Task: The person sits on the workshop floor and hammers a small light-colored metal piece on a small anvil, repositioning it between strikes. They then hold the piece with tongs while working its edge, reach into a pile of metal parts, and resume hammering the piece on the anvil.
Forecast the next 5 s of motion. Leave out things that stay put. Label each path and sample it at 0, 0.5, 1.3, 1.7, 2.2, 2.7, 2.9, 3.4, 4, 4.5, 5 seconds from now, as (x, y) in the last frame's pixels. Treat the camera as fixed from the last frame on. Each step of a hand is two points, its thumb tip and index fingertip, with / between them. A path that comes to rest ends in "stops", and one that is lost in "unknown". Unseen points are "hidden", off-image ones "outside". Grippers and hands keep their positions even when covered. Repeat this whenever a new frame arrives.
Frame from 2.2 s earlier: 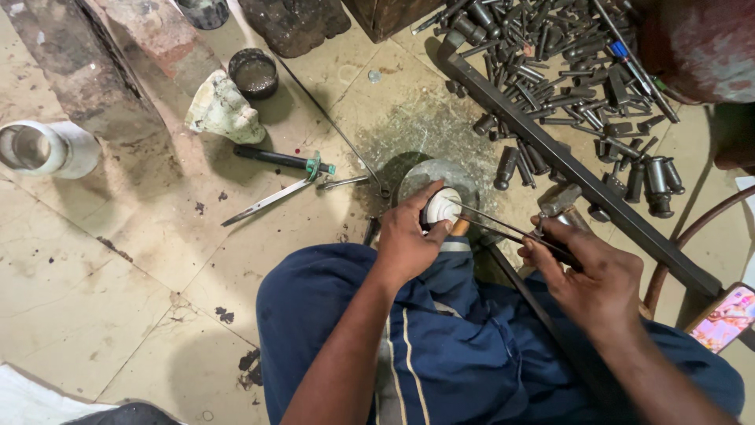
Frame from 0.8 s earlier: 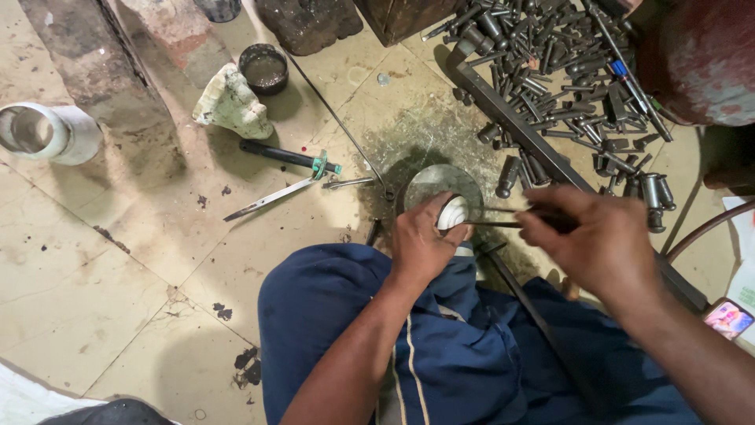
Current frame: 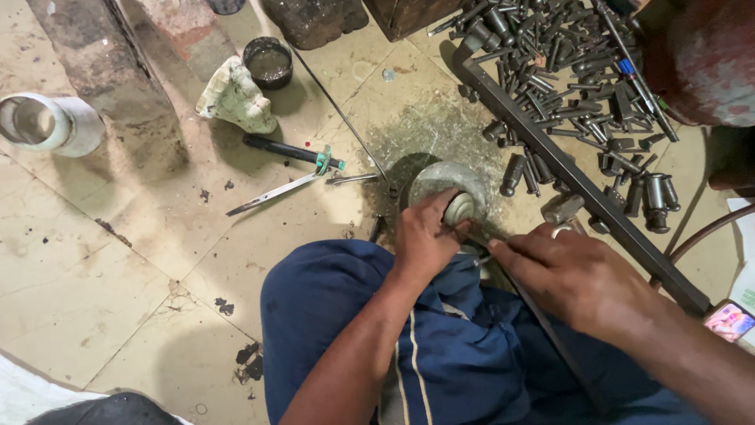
metal divider compass: (501, 242) (543, 209) (529, 229) (558, 232) (539, 249) (533, 248) (534, 248) (518, 239) (544, 218) (491, 241) (531, 227)
right hand: (519, 276)/(496, 245) (551, 212)/(563, 191) (551, 225)/(547, 225) (572, 234)/(580, 217) (545, 258)/(558, 236) (541, 257)/(556, 235) (541, 255)/(558, 234) (522, 252)/(525, 225) (552, 214)/(558, 206) (508, 280)/(486, 245) (553, 222)/(549, 221)

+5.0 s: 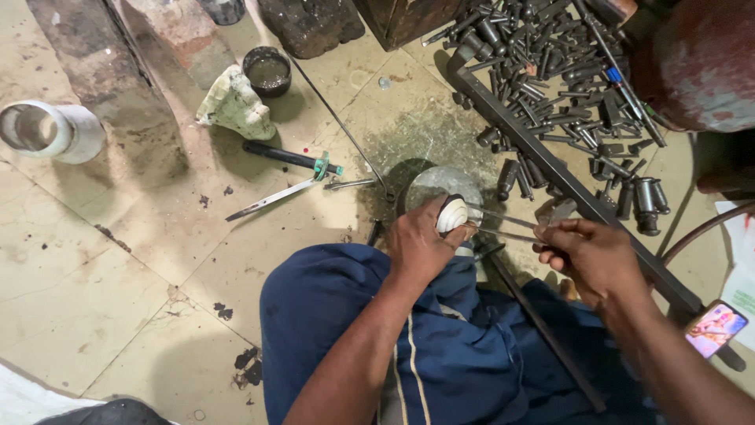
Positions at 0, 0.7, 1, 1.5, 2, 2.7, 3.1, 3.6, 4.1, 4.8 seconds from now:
domed silver piece with black base: (452, 215) (444, 218) (444, 219) (447, 222) (455, 218) (450, 219) (438, 212) (446, 215) (443, 227) (444, 232)
metal divider compass: (525, 230) (541, 243) (525, 253) (526, 252) (484, 245) (509, 233) (569, 244) (572, 290) (585, 298) (578, 295)
left hand: (469, 227)/(449, 192) (457, 232)/(441, 198) (454, 238)/(445, 194) (462, 238)/(441, 195) (464, 234)/(453, 199) (464, 235)/(447, 198) (453, 229)/(440, 194) (458, 232)/(445, 188) (455, 230)/(437, 218) (445, 243)/(427, 220)
right hand: (546, 225)/(543, 224) (550, 252)/(558, 232) (538, 264)/(546, 242) (532, 259)/(542, 238) (501, 267)/(502, 251) (516, 237)/(525, 213) (605, 249)/(611, 234) (596, 305)/(600, 297) stops

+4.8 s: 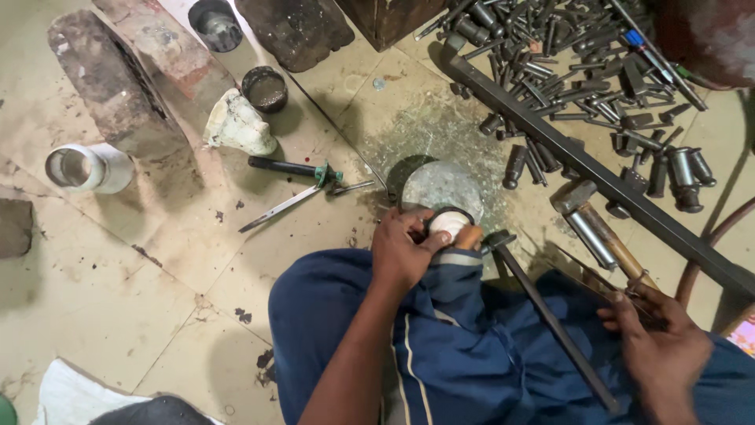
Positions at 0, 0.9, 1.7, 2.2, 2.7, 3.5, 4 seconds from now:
metal divider compass: (602, 283) (600, 282) (563, 252) (550, 243) stops
small dark-handled hammer: (552, 321) (552, 321) (552, 321) (552, 321) (552, 321) (552, 319) (529, 321)
short steel punch: hidden hidden hidden (375, 230) hidden hidden (348, 192)
left hand: (447, 238)/(428, 216) (450, 229)/(431, 209) (432, 213)/(424, 189) (339, 204)/(337, 199) (374, 206)/(373, 201) (443, 218)/(455, 187) (327, 218)/(330, 202)
right hand: (621, 296)/(632, 287) (617, 297)/(628, 287) (605, 262)/(604, 243) (573, 274)/(579, 247) (568, 274)/(566, 257) (544, 308)/(540, 284) (524, 300)/(522, 280)

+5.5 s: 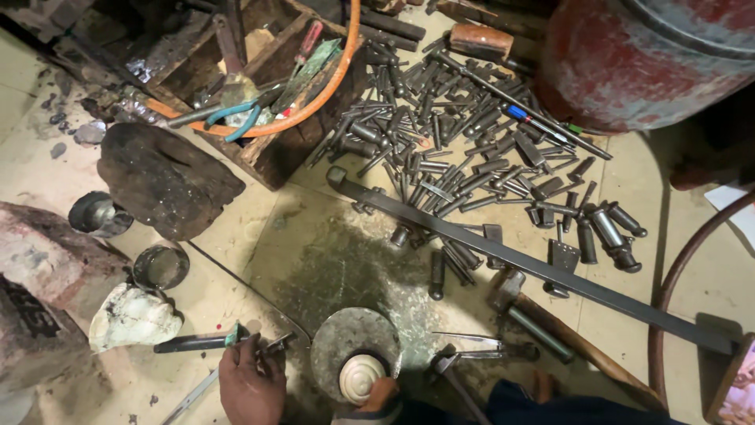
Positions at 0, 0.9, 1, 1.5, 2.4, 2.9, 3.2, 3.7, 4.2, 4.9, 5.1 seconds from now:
left hand: (268, 356)/(256, 335) (271, 350)/(263, 334) (273, 351)/(266, 334) (276, 359)/(270, 340) (275, 358)/(271, 343) (273, 359)/(268, 343) (281, 364)/(275, 343) (282, 358)/(274, 339) (285, 361)/(277, 342) (281, 362)/(276, 345) (278, 360)/(275, 344)

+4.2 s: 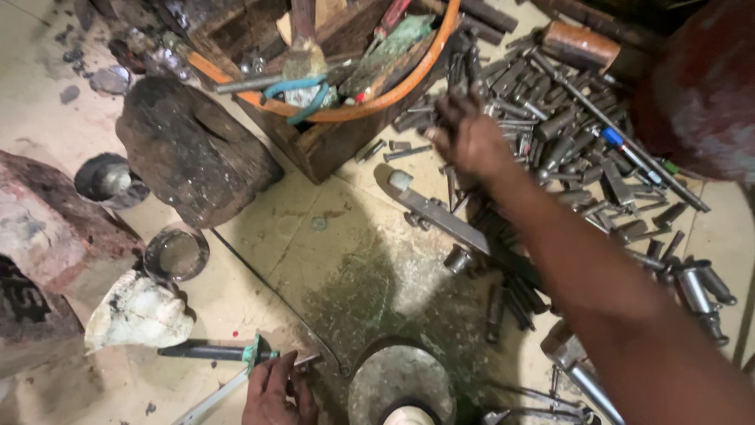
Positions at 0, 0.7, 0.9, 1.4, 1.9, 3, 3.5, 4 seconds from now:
long thin steel rod: (619, 132) (619, 132) (619, 132) (619, 132) (619, 132) (589, 162) (685, 223) (670, 206)
pen with blue cap: (631, 155) (631, 155) (631, 155) (631, 155) (631, 155) (580, 166) (677, 216) (661, 199)
left hand: (300, 377)/(293, 353) (294, 376)/(291, 355) (290, 371)/(290, 353) (287, 357)/(285, 341) (290, 357)/(288, 340) stops
right hand: (423, 135)/(427, 110) (601, 90)/(610, 82) (540, 109)/(560, 93) (434, 124)/(449, 114) (566, 108)/(569, 88) (579, 156)/(570, 139) (672, 210)/(673, 183) (668, 171)/(678, 155)

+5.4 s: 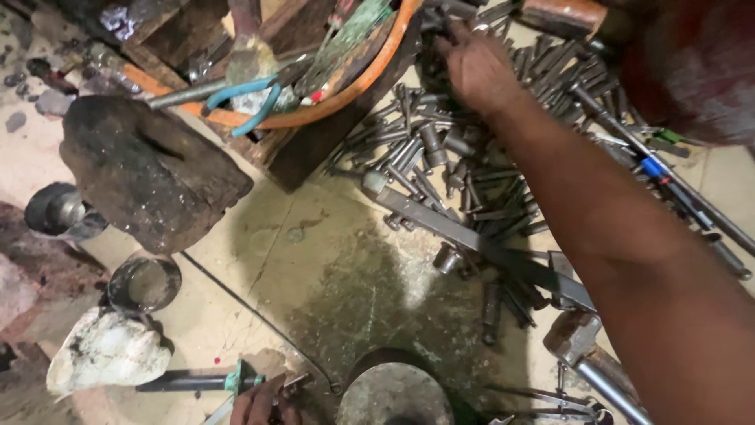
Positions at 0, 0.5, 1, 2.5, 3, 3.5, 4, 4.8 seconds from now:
small dark-handled hammer: (514, 424) (514, 424) (514, 424) (514, 424) (514, 424) outside (678, 364) (633, 326)
short steel punch: (295, 382) (299, 384) (300, 384) (271, 406) stops
left hand: (282, 395)/(279, 377) (285, 392)/(283, 380) (296, 399)/(291, 380) outside outside outside/(306, 415) outside/(359, 414) outside/(375, 407)
right hand: (446, 62)/(439, 47) (457, 30)/(459, 35) unknown

